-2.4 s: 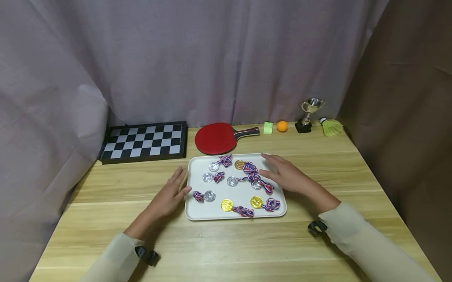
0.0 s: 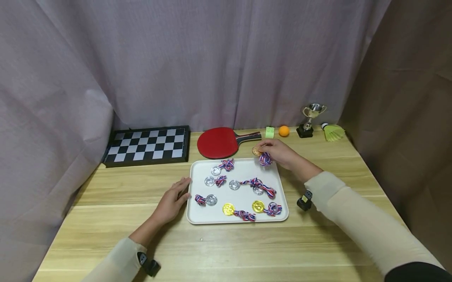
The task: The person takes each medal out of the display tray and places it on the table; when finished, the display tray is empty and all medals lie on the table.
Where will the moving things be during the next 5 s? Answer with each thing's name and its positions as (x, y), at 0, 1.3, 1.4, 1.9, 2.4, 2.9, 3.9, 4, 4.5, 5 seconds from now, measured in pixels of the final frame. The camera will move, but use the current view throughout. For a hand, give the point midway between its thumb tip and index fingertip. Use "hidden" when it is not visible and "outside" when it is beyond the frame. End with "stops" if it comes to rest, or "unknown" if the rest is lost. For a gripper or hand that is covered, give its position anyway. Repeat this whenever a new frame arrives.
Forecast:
bronze medal with striped ribbon: (256, 152) (281, 147) stops
silver medal with striped ribbon: (234, 185) (234, 185) (234, 185) (234, 185) (234, 185) (234, 185) (234, 184) (234, 184) (237, 177) (256, 162)
right hand: (265, 149) (288, 143) (288, 143) (286, 146) (265, 159) (243, 177) (242, 182) (242, 181) (245, 174) (264, 160)

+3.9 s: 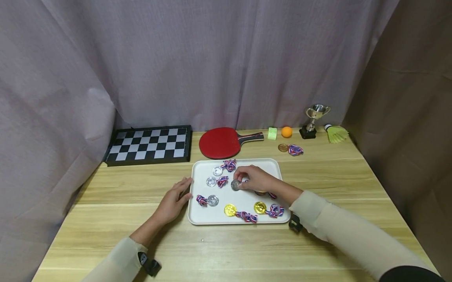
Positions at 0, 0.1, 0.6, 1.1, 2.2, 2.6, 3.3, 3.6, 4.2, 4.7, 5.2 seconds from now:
silver medal with striped ribbon: (236, 185) (236, 185) (239, 178) (259, 163) (309, 145) stops
right hand: (244, 183) (244, 182) (247, 175) (266, 161) (316, 143) (315, 144) (316, 145) (317, 143) (299, 156) (275, 177) (265, 188)

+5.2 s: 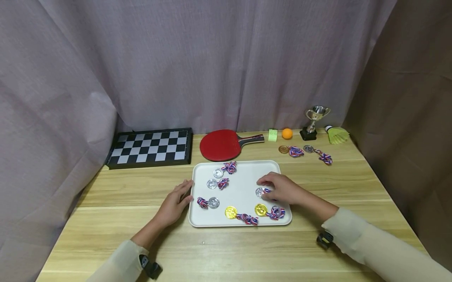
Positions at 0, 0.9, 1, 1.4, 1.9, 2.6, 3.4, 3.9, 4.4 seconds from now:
silver medal with striped ribbon: (261, 192) (261, 191) (261, 191) (267, 185) (287, 165) stops
right hand: (266, 189) (268, 192) (268, 191) (273, 181) (293, 162) (293, 163) (294, 160) (286, 168) (267, 197)

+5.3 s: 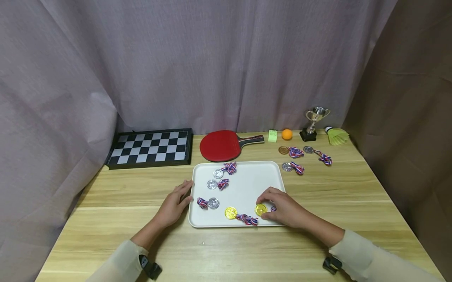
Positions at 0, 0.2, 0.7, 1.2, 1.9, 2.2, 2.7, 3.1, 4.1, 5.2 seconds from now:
gold medal with striped ribbon: (261, 209) (261, 209) (261, 205) (275, 187) (314, 166) stops
right hand: (266, 210) (266, 210) (266, 203) (282, 183) (321, 164) (321, 164) (322, 162) (321, 160) (274, 186) (238, 210)

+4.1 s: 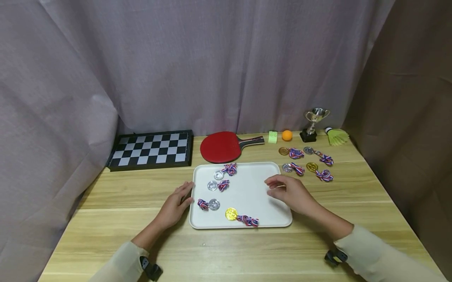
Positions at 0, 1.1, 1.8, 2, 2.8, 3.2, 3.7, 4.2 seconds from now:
gold medal with striped ribbon: (232, 214) (231, 213) (234, 212) (235, 209) (277, 186) (293, 182) stops
right hand: (274, 187) (239, 211) (242, 209) (243, 206) (283, 182) (300, 178) stops

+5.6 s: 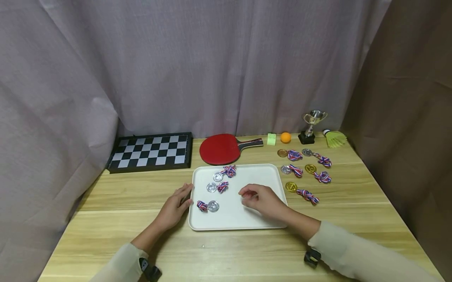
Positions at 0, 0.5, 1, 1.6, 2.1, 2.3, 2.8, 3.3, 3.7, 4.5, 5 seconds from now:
silver medal with striped ribbon: (213, 206) (213, 206) (213, 208) (221, 204) (259, 193) (280, 189) (317, 186) stops
right hand: (249, 198) (225, 207) (220, 208) (227, 204) (261, 191) (281, 185) (320, 182) (325, 185) (325, 181) (273, 177) (231, 183)

